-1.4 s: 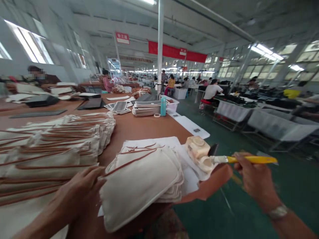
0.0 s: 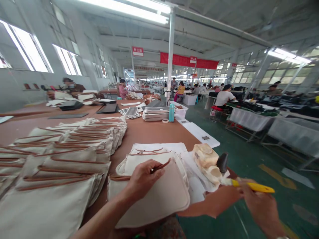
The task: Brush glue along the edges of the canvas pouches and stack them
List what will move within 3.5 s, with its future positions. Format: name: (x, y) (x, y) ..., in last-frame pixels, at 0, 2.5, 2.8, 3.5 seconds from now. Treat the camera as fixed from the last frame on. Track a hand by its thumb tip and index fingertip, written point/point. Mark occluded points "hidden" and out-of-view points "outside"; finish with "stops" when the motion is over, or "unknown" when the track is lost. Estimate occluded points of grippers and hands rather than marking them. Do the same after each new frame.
yellow-handled glue brush: (242, 185) hidden (229, 193) (221, 165)
cream canvas pouch with brown trim: (152, 196) (147, 197) (149, 201) (173, 224)
left hand: (163, 170)/(164, 171) (148, 159)/(141, 164) (153, 167)/(149, 168) (177, 191)/(166, 194)

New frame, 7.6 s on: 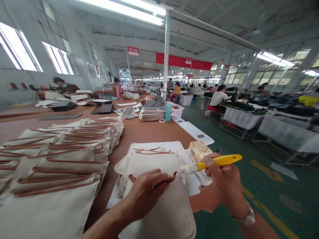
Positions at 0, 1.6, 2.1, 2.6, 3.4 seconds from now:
yellow-handled glue brush: (208, 163) hidden (233, 187) (221, 185) (228, 172)
cream canvas pouch with brown trim: (163, 210) (167, 183) (154, 213) (161, 214) (181, 227)
left hand: (169, 182)/(170, 189) (157, 129)/(156, 150) (157, 165)/(157, 167) (164, 188)/(161, 194) (180, 199)/(174, 200)

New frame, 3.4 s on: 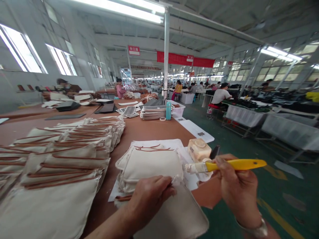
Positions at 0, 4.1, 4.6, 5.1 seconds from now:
yellow-handled glue brush: (219, 165) hidden hidden (241, 189)
cream canvas pouch with brown trim: (174, 216) (60, 185) stops
cream canvas pouch with brown trim: (152, 165) (156, 167) (158, 173) (161, 181)
left hand: (174, 191)/(168, 192) (173, 156)/(177, 157) unknown

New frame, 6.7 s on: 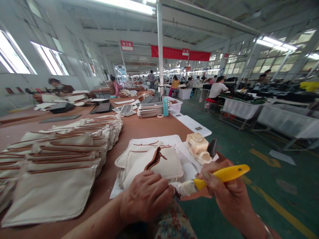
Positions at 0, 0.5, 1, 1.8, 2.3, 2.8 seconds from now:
yellow-handled glue brush: (207, 181) (219, 163) (225, 154) (215, 160) (221, 162) (187, 156)
cream canvas pouch with brown trim: (144, 169) (159, 159) (146, 189) (152, 183) (146, 193) (155, 201)
left hand: (171, 196)/(169, 196) (133, 111)/(156, 123) (151, 164)/(150, 162) (154, 160)/(151, 163) (156, 166)/(157, 169) (160, 179)/(158, 186)

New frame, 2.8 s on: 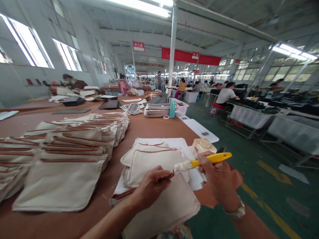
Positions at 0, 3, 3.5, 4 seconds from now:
yellow-handled glue brush: (200, 162) (239, 176) (234, 178) (229, 182)
cream canvas pouch with brown trim: (164, 204) (58, 193) stops
cream canvas pouch with brown trim: (152, 163) (160, 171) (153, 178) (147, 188)
left hand: (169, 182)/(166, 189) (173, 154)/(174, 155) (149, 161)/(150, 162) (144, 175)/(141, 176)
right hand: (201, 155)/(201, 162) (238, 166)/(245, 179) unknown

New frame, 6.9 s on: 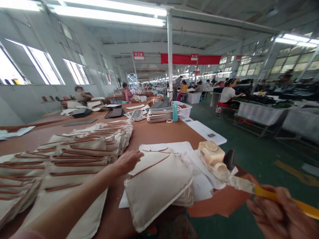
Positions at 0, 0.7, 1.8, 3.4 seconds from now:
yellow-handled glue brush: hidden (222, 169) (242, 184) hidden
cream canvas pouch with brown trim: (157, 187) (169, 197) (177, 217) (63, 233)
left hand: (140, 161)/(143, 161) (180, 166)/(181, 171) (188, 192)/(183, 200) (98, 181)/(101, 176)

